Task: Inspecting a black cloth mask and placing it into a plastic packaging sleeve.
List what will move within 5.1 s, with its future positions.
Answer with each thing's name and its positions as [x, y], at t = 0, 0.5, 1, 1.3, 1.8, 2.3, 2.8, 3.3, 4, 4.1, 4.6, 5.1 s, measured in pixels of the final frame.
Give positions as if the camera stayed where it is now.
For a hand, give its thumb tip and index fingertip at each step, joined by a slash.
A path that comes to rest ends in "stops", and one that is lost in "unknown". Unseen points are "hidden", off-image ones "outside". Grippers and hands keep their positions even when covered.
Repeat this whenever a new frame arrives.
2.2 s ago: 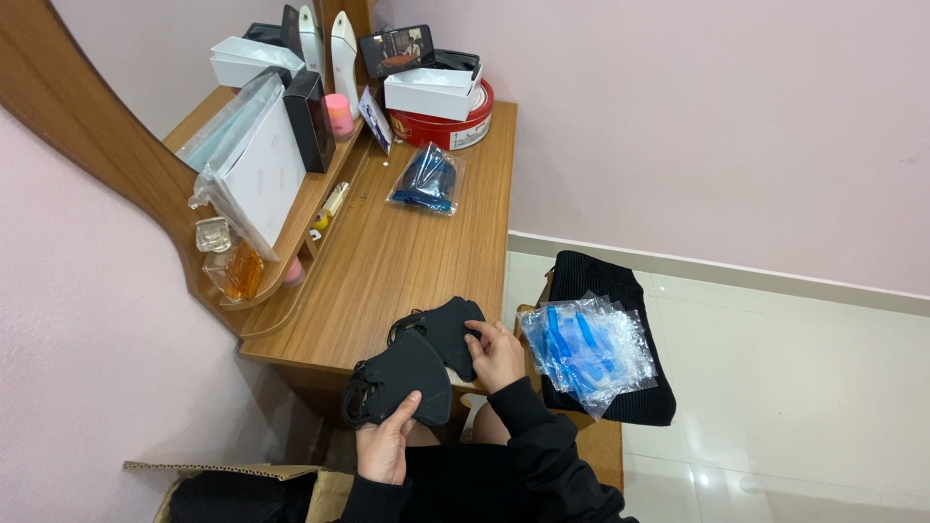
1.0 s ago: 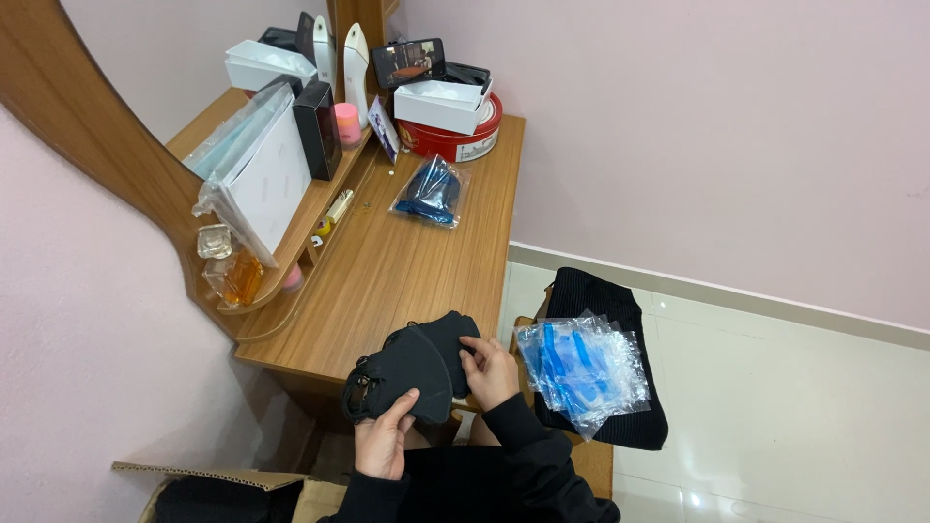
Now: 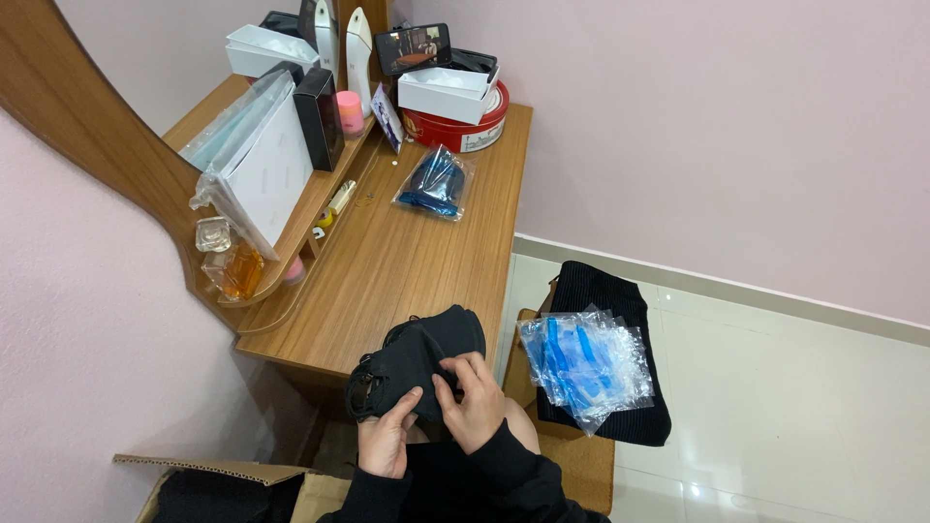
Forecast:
stack of black cloth masks: [400, 379] [395, 389] [372, 391] [351, 382] [378, 381] [386, 381] [396, 377] [396, 382] [396, 389] [395, 392] [351, 382] [371, 383]
black cloth mask: [405, 372] [406, 368] [417, 353] [438, 336] [443, 345] [444, 346] [447, 334] [447, 334] [447, 334] [447, 334] hidden hidden
black cloth mask: hidden hidden hidden [354, 379] [380, 378] [389, 378] [400, 374] [400, 377] [402, 372] [403, 367] [434, 330] [441, 342]
black cloth mask: hidden hidden hidden hidden hidden hidden hidden hidden hidden hidden [354, 379] [375, 380]
left hand: [419, 392]/[404, 375] [421, 393]/[406, 374] [390, 397]/[373, 381] [367, 396]/[351, 386] [393, 398]/[376, 384] [401, 397]/[382, 380] [411, 396]/[397, 379] [415, 396]/[399, 378] [418, 396]/[402, 374] [415, 397]/[404, 380] [364, 398]/[356, 392] [384, 400]/[367, 385]
right hand: [437, 375]/[440, 367] [444, 372]/[446, 364] [461, 360]/[457, 354] [468, 338]/[467, 335] [469, 348]/[477, 325] [467, 348]/[468, 328] [465, 348]/[466, 330] [435, 375]/[438, 350] [440, 373]/[439, 367] [441, 371]/[443, 364] [465, 340]/[469, 340] [466, 346]/[472, 326]

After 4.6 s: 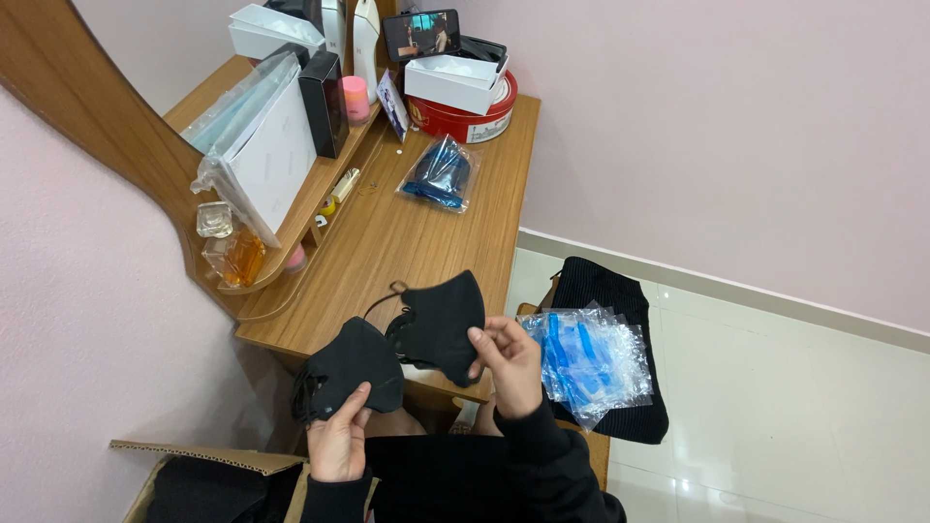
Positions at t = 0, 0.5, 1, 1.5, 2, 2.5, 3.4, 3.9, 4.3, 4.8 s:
stack of black cloth masks: [353, 373] [373, 375] [386, 377] [389, 378] [396, 377] [396, 375] [399, 382] [386, 393] [355, 374] [371, 379]
black cloth mask: [356, 370] [377, 372] [389, 374] [392, 375] [399, 374] [400, 371] [404, 370] [395, 373] [437, 321] [443, 336]
left hand: [366, 389]/[358, 384] [386, 392]/[369, 376] [400, 395]/[385, 380] [403, 395]/[388, 379] [409, 395]/[397, 380] [413, 392]/[404, 381] [418, 395]/[412, 386] [412, 396]/[395, 374] [370, 394]/[358, 381] [386, 397]/[370, 381]
right hand: [471, 334]/[475, 334] [469, 340]/[476, 320] [466, 344]/[470, 316] [466, 344]/[469, 318] [467, 342]/[471, 316] [436, 370]/[438, 344] [429, 376]/[435, 363] [428, 376]/[423, 367] [467, 331]/[463, 325] [465, 340]/[472, 320]

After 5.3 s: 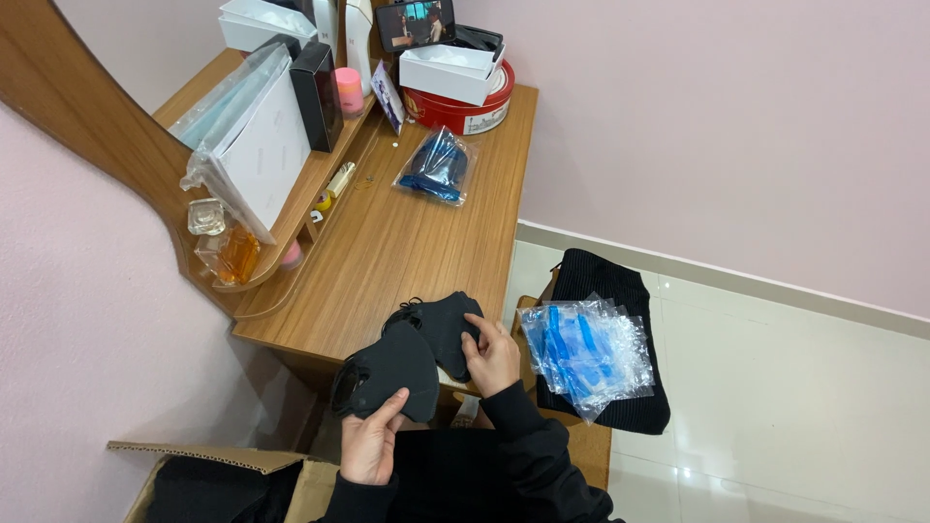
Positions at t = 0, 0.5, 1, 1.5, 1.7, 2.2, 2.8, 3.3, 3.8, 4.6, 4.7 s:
stack of black cloth masks: [388, 376] [396, 374] [404, 382] [407, 397] [409, 397] [411, 403] [391, 404] [383, 392] [402, 392] [414, 390] [411, 388]
black cloth mask: [392, 373] [400, 371] [409, 379] [412, 393] [414, 391] [417, 386] [438, 344] [442, 328] stops
black cloth mask: hidden hidden hidden hidden hidden hidden hidden [388, 389] [406, 390] [419, 388] [415, 386]
left hand: [404, 395]/[392, 378] [408, 391]/[396, 372] [419, 398]/[406, 379] [425, 410]/[413, 389] [427, 411]/[419, 396] [430, 412]/[417, 389] [404, 409]/[393, 392] [396, 409]/[386, 396] [415, 409]/[404, 395] [423, 405]/[404, 386] [421, 403]/[403, 387]
right hand: [465, 334]/[466, 314] [466, 334]/[465, 314] [473, 336]/[473, 318] [448, 389]/[452, 361] [446, 394]/[451, 375] [457, 394]/[455, 388] [471, 350]/[470, 349] [469, 331]/[475, 308] [467, 331]/[466, 315] [471, 338]/[454, 318] [470, 338]/[454, 320]

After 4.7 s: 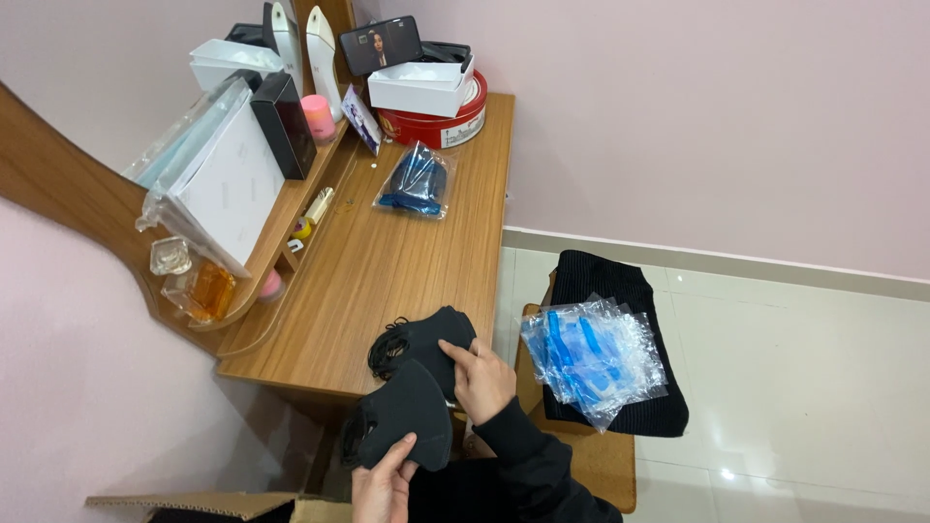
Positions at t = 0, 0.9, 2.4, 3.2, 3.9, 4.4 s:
stack of black cloth masks: [401, 418] [397, 398] [366, 419] [389, 411] [400, 405] [396, 405]
black cloth mask: [405, 415] [400, 394] [420, 357] [431, 350] [435, 347] [433, 338]
left hand: [411, 433]/[393, 418] [408, 410]/[390, 394] [378, 427]/[359, 413] [400, 427]/[386, 410] [411, 420]/[395, 402] [411, 418]/[397, 399]
right hand: [460, 358]/[442, 341] [462, 360]/[445, 343] [460, 364]/[463, 352] [457, 356]/[456, 337] [459, 357]/[458, 339] [432, 398]/[438, 367]

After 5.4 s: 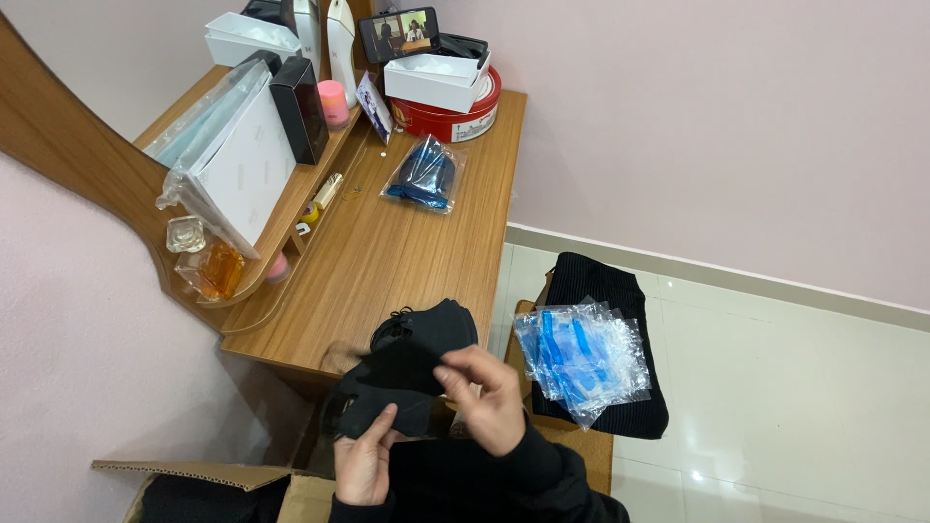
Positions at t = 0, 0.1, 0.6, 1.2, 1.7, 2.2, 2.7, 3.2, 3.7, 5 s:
stack of black cloth masks: [379, 408] [371, 402] [378, 393] [392, 391] [397, 389] [393, 389] [390, 393] [386, 399] [362, 394] [383, 393]
black cloth mask: [401, 368] [422, 335] [434, 339] [435, 337] [436, 335] [438, 328] [438, 328] [438, 328] hidden hidden
black cloth mask: hidden [374, 399] [382, 390] [397, 388] [402, 386] [397, 384] [396, 384] [397, 377] [428, 326] [434, 338]
black cloth mask: hidden hidden hidden hidden hidden hidden hidden hidden [364, 391] [387, 390]
left hand: [392, 407]/[381, 393] [383, 409]/[369, 395] [389, 410]/[374, 395] [405, 407]/[391, 389] [408, 406]/[395, 388] [408, 405]/[392, 385] [407, 407]/[392, 388] [405, 407]/[392, 389] [371, 408]/[357, 394] [395, 409]/[385, 398]
right hand: [438, 370]/[437, 363] [450, 353]/[452, 344] [458, 346]/[466, 315] [457, 345]/[453, 325] [456, 343]/[453, 326] [427, 385]/[430, 354] [422, 390]/[432, 383] [420, 394]/[417, 387] [457, 337]/[458, 338] [454, 348]/[457, 319]

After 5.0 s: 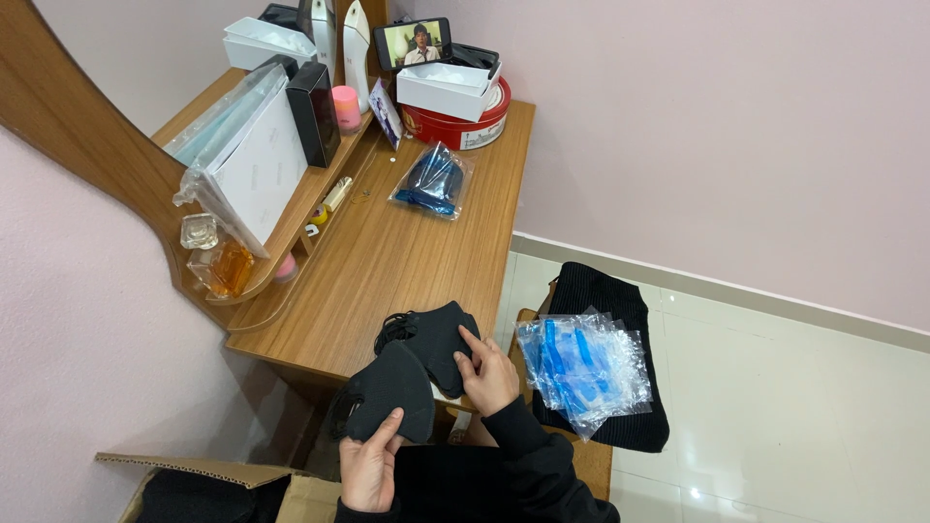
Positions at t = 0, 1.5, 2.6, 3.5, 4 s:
black cloth mask: [391, 394] [397, 388] [432, 343] [440, 343] [439, 342]
black cloth mask: hidden hidden [371, 394] [392, 394] [393, 393]
left hand: [398, 413]/[388, 401] [406, 413]/[389, 391] [379, 414]/[369, 402] [400, 414]/[393, 409] [402, 414]/[394, 408]
right hand: [459, 353]/[462, 325] [426, 390]/[433, 392] [458, 348]/[467, 322] stops

